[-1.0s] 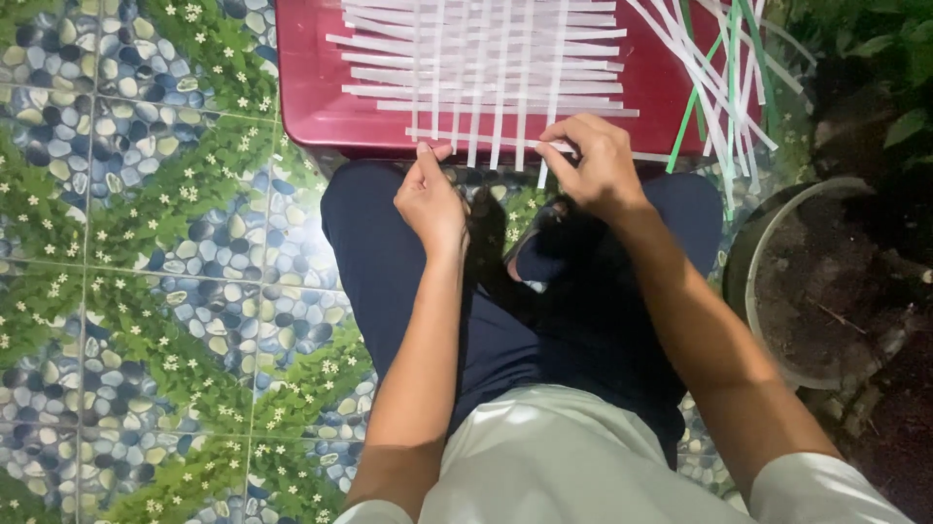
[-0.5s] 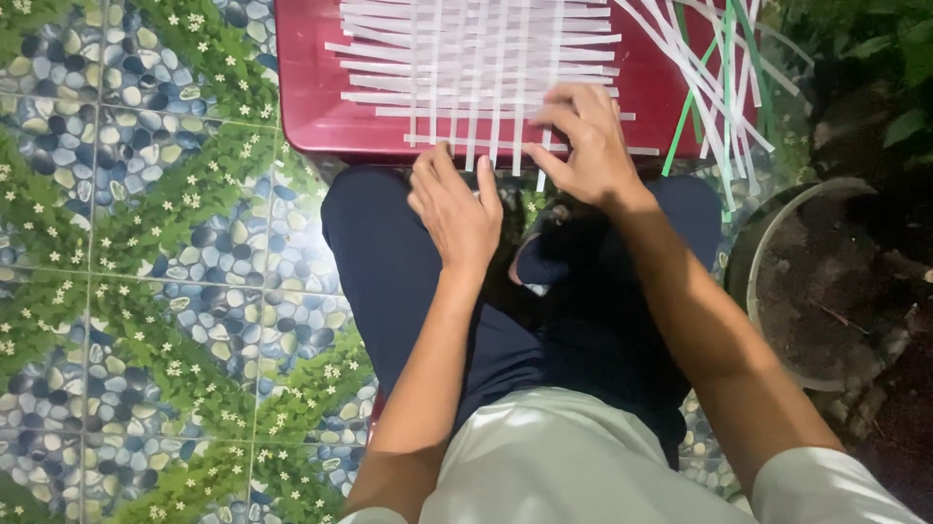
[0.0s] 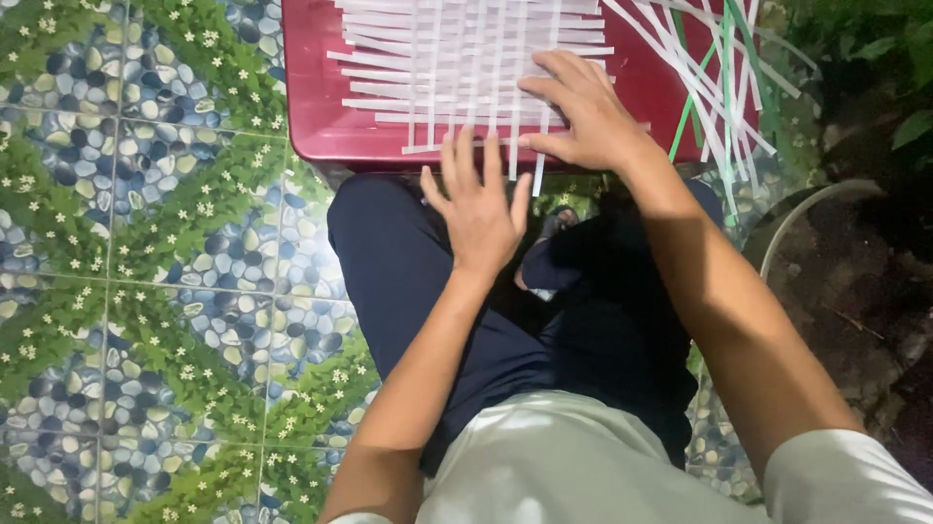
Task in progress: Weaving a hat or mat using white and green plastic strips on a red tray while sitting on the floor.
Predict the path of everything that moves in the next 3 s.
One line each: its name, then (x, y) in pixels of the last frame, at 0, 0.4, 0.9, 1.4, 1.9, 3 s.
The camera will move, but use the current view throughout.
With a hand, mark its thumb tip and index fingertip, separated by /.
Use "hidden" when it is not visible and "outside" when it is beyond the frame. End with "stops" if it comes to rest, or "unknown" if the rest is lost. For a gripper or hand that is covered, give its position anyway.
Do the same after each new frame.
left hand: (525, 174)/(491, 140) (542, 189)/(508, 141) (540, 189)/(508, 143) (541, 189)/(506, 143) (542, 189)/(505, 144) (533, 203)/(506, 169)
right hand: (525, 142)/(520, 85) (524, 125)/(524, 81) (524, 122)/(520, 87) (501, 133)/(501, 82) (497, 131)/(494, 85) (443, 139)/(446, 132)

